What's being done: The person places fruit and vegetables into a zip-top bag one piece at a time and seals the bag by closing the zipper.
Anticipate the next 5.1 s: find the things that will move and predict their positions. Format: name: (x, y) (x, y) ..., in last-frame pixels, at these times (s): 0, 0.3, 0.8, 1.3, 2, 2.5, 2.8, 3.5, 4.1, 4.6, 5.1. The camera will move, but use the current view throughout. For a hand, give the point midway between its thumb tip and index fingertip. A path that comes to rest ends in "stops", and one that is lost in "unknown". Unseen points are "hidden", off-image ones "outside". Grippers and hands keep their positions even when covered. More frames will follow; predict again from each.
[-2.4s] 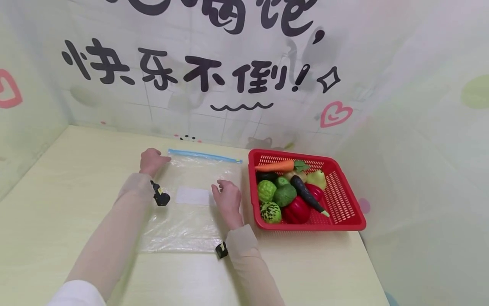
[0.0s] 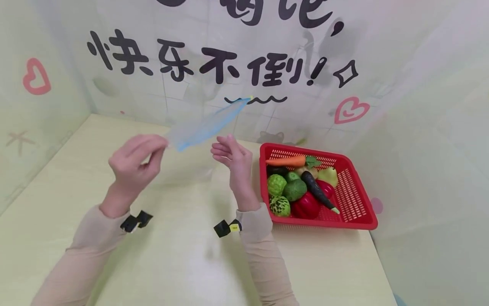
clear zip-top bag with blue zipper: (195, 144) (183, 155) (186, 164) (185, 177) (183, 191) (176, 186) (170, 183) (171, 180) (163, 179) stops
left hand: (158, 141) (170, 172) (183, 199) (211, 196) (207, 215) (190, 195) (168, 176) (177, 177) stops
right hand: (216, 137) (215, 142) (215, 159) (215, 191) (219, 211) (221, 211) (223, 210) (222, 209) (270, 194) (273, 201) (271, 207)

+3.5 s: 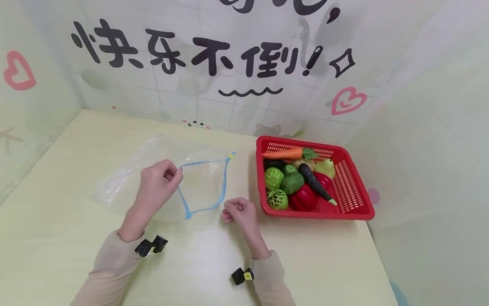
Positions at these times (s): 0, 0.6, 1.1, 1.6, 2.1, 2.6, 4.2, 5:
clear zip-top bag with blue zipper: (164, 177) (156, 176) (154, 175) (152, 175) (152, 175) (154, 175) (159, 176) (167, 175)
green artichoke with dark markings: (277, 200) (277, 200) (276, 198) (276, 196) (277, 195) (282, 182) hidden hidden
right hand: (219, 205) (267, 189) (270, 195) (269, 202) (272, 198) (273, 182) unknown

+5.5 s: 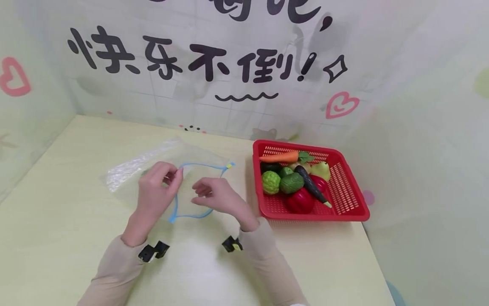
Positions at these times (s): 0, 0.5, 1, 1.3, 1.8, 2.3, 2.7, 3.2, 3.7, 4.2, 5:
green avocado: (291, 183) (291, 182) (291, 181) (290, 181) (290, 181) (295, 179) (289, 176) (234, 176) (187, 180) (183, 173) (178, 163)
left hand: (172, 172) (172, 172) (172, 174) (171, 173) (171, 174) (171, 174) (170, 174) (171, 172) (172, 176) (177, 182) (176, 183)
right hand: (187, 193) (262, 172) (283, 177) (284, 179) (285, 180) (287, 178) (281, 172) (226, 176) (178, 185) unknown

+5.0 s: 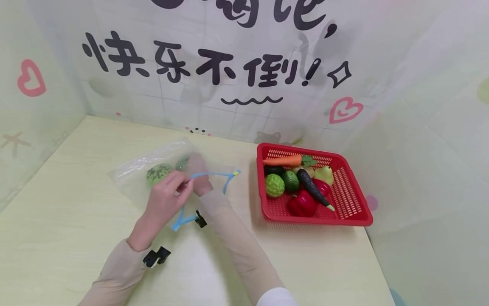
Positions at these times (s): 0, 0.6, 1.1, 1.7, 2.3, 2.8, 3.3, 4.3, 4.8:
red bell pepper: (303, 204) (303, 204) (303, 204) (301, 202) (300, 200) (299, 200) (299, 199) (279, 179) (228, 181)
right hand: (179, 159) (186, 187) (238, 187) (284, 182) (295, 194) (295, 197) (295, 195) (275, 176) (225, 181)

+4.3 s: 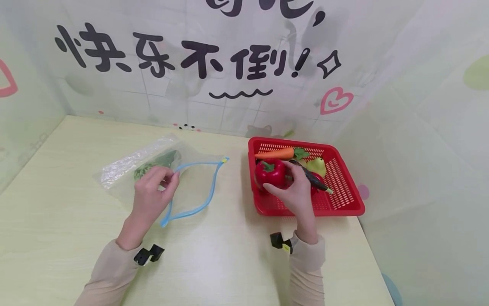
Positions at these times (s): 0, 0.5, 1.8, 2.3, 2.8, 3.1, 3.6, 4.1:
red bell pepper: (270, 174) (217, 179) (140, 179) stops
right hand: (267, 171) (215, 178) (169, 188) unknown

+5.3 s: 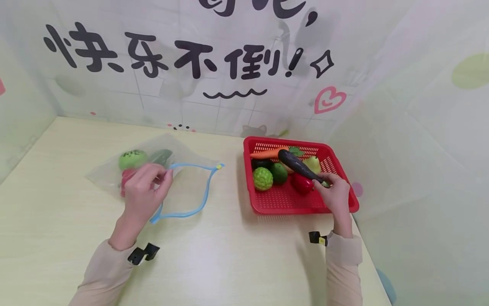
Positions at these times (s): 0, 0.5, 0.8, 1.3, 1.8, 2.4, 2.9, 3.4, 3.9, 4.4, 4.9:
long dark purple eggplant: (301, 167) (256, 175) (211, 188) (164, 180) (143, 170) (133, 162) stops
right hand: (308, 178) (269, 183) (228, 192) (177, 184) (169, 180) (144, 163) (165, 179) (210, 186) (258, 167) (302, 147) (310, 154)

